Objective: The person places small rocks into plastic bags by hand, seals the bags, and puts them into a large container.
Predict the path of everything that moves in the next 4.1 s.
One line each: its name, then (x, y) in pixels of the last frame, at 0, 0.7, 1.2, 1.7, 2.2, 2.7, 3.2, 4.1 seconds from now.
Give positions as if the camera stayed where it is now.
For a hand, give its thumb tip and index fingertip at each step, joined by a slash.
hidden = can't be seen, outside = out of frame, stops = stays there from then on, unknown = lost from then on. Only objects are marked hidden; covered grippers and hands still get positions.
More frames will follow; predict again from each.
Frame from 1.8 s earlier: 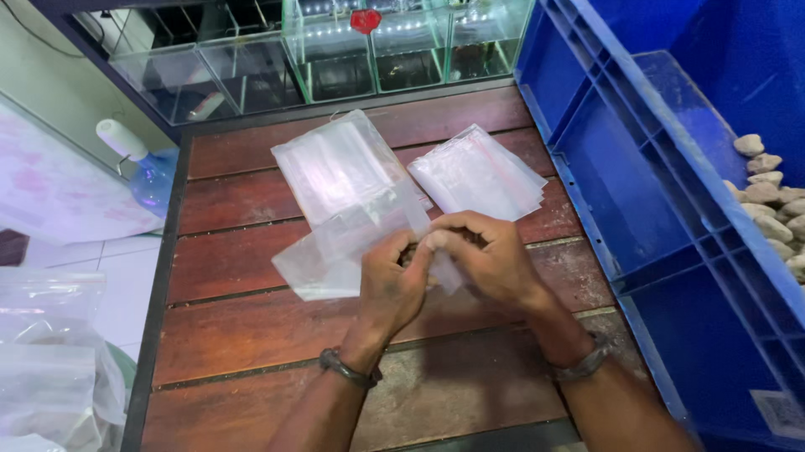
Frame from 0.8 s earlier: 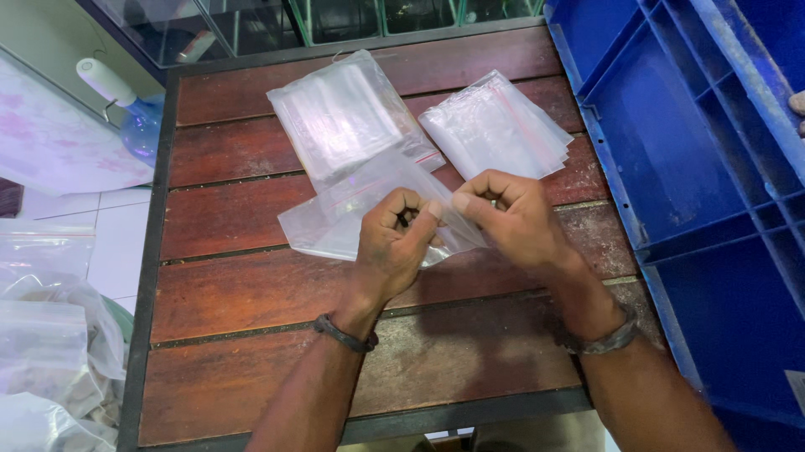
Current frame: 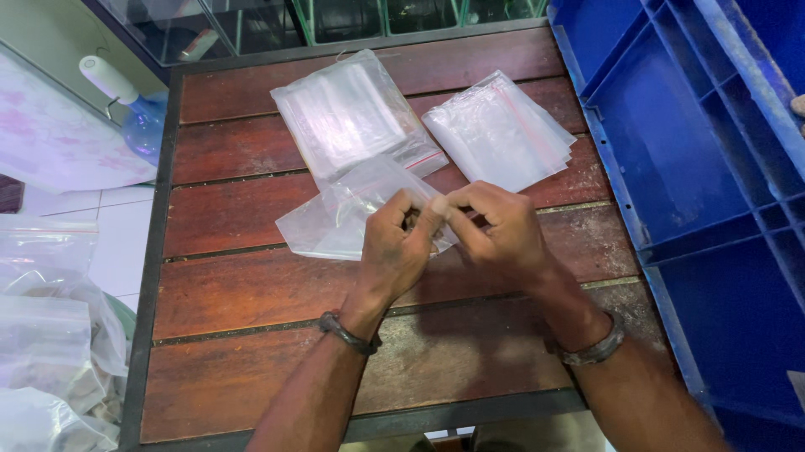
clear zip bag: (361, 211) (311, 185) (422, 189) (648, 222) (708, 246) (732, 249) (788, 261) (792, 238)
left hand: (440, 198)/(436, 219) (393, 179)/(392, 167) (403, 210)/(360, 194) (616, 222)/(587, 177) (670, 231)/(648, 211) (674, 233)/(693, 206) (736, 247)/(751, 222) (743, 207)/(732, 204)
right hand: (440, 209)/(439, 211) (413, 190)/(391, 163) (496, 140)/(471, 167) outside/(796, 114) outside (785, 237)/outside outside/(794, 239) outside

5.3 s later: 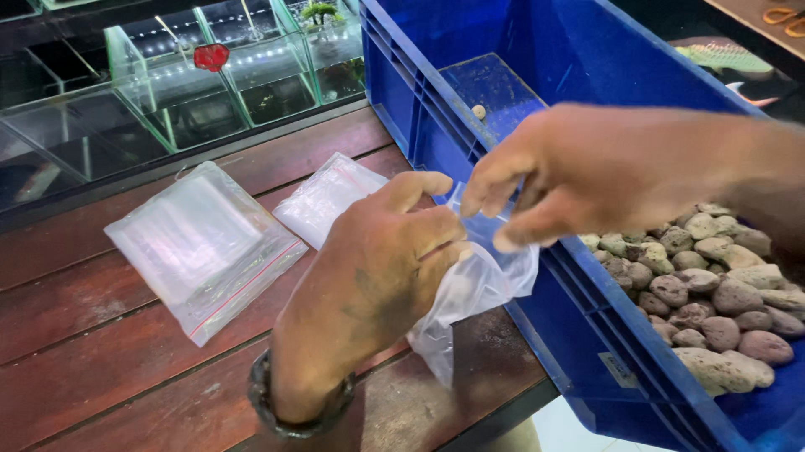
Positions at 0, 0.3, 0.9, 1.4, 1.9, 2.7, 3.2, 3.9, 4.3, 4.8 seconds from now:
clear zip bag: (472, 282) (489, 231) (494, 236) (487, 240) (481, 238) (465, 234) (475, 238) stops
handful of small rocks: (455, 295) (468, 259) (474, 268) (470, 273) (461, 272) hidden hidden hidden hidden hidden
handful of small rocks: hidden hidden hidden (566, 219) (560, 102) (452, 263) (466, 260) (464, 260) (464, 261) (458, 264)
left hand: (449, 237)/(438, 256) (461, 218)/(450, 223) (467, 236)/(474, 230) (452, 248)/(467, 237) (438, 236)/(449, 234) (432, 236)/(442, 221) (435, 231)/(443, 228) (430, 236)/(441, 234) (440, 229)/(448, 228) (426, 235)/(446, 231)
right hand: (499, 244)/(490, 252) (589, 168)/(582, 157) (555, 240)/(544, 216) (555, 237)/(542, 219) (515, 128)/(512, 127) (555, 103)/(556, 117) (574, 199)/(590, 189) (597, 230)/(615, 213) (625, 240)/(614, 218) (627, 222)/(594, 210)

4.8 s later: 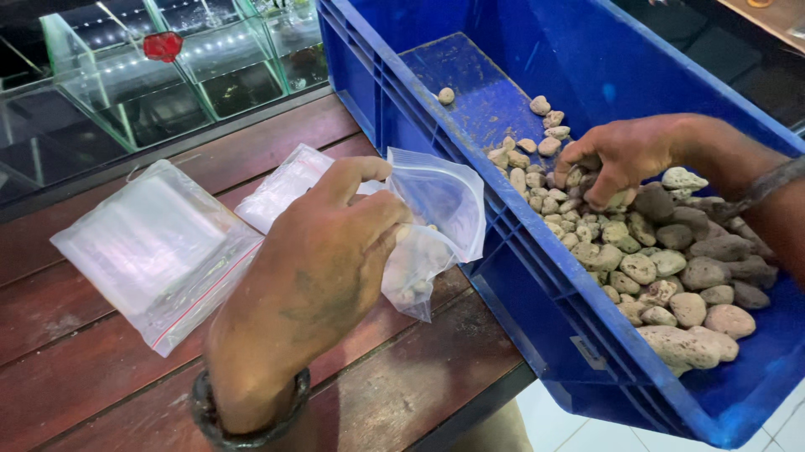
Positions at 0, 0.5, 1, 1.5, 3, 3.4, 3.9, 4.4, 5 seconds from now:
clear zip bag: (430, 229) (427, 226) (418, 236) (405, 248) (231, 349) (207, 322) (213, 324) (184, 357) (242, 355)
handful of small rocks: (597, 182) (561, 120) (413, 236) (397, 279) hidden hidden hidden hidden hidden
left hand: (381, 229)/(401, 224) (380, 223)/(382, 244) (370, 224)/(385, 235) (394, 168)/(356, 152) (289, 441)/(253, 343) (253, 405)/(223, 331) (234, 395)/(215, 351) (243, 384)/(229, 332) (246, 385)/(226, 340)
right hand: (595, 200)/(563, 189) (573, 165)/(512, 121) (428, 213)/(367, 180) (455, 263)/(466, 257) (281, 443)/(260, 348) (250, 370)/(243, 311) (267, 362)/(277, 327) (83, 297)/(80, 294) (264, 310)/(264, 306)

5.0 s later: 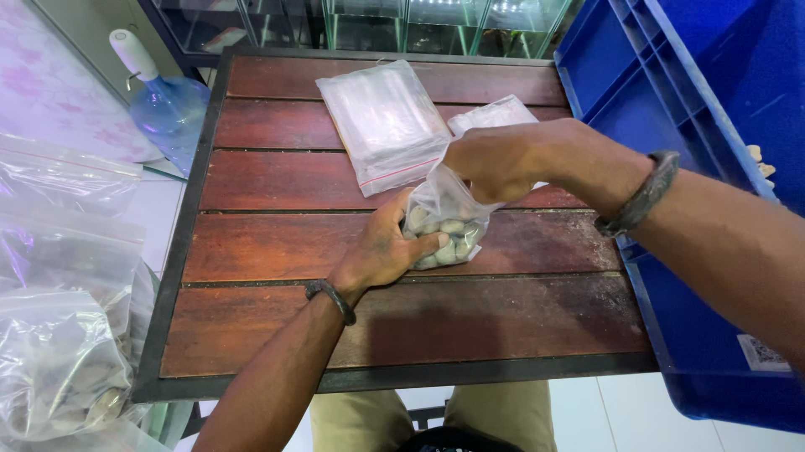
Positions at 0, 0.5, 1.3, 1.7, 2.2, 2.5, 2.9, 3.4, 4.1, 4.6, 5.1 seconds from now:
clear zip bag: (447, 220) (458, 214) (458, 219) (456, 218) (453, 216) (455, 218) (450, 224) (468, 209) (464, 212) (442, 207) (448, 206)
left hand: (446, 241)/(440, 203) (444, 240)/(439, 200) (448, 244)/(441, 204) (444, 239)/(438, 200) (440, 242)/(433, 201) (442, 243)/(437, 201) (440, 249)/(441, 203) (447, 243)/(447, 206) (445, 224)/(449, 211) (406, 203)/(414, 221) (422, 170)/(430, 171)
right hand: (480, 194)/(478, 193) (485, 210)/(480, 203) (485, 223)/(484, 213) (479, 223)/(474, 209) (480, 222)/(483, 202) (484, 215)/(490, 201) (475, 221)/(486, 211) (542, 149)/(520, 149) (725, 173)/(729, 139) (537, 165)/(537, 179) (528, 150)/(542, 159)

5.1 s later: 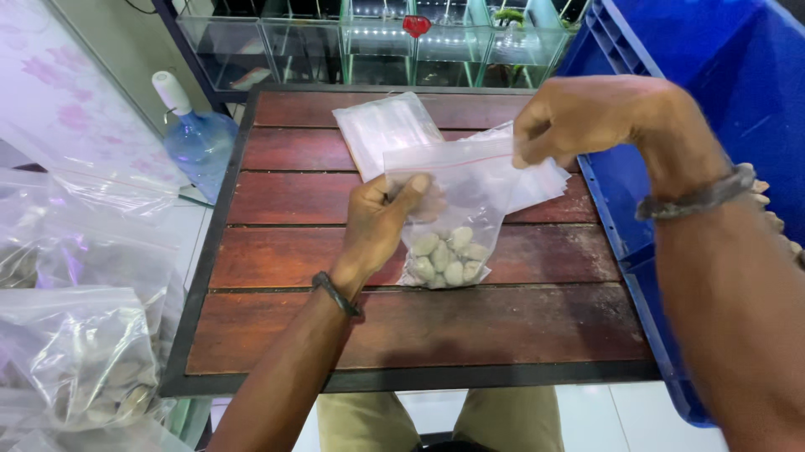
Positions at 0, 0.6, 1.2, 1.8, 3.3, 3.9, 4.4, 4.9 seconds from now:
clear zip bag: (449, 213) (453, 213) (453, 220) (454, 214) (447, 216) outside outside outside
left hand: (425, 181)/(433, 183) (437, 167)/(433, 172) (449, 167)/(446, 168) (367, 155)/(357, 135) (379, 290)/(361, 224) (44, 445)/outside outside (64, 330)/outside
right hand: (519, 162)/(533, 171) (475, 167)/(468, 160) (453, 172)/(450, 173) (470, 163)/(470, 165) (464, 165)/(483, 178) outside outside (5, 214)/(19, 217)

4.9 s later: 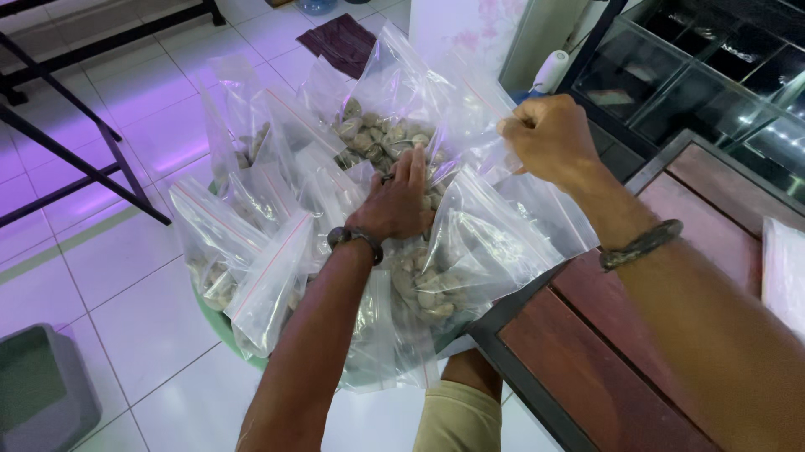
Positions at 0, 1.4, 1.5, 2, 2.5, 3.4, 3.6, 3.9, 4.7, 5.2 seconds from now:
left hand: (436, 218)/(420, 147) outside outside outside outside outside outside outside outside outside
right hand: (506, 128)/(504, 133) outside outside outside outside outside outside outside outside outside

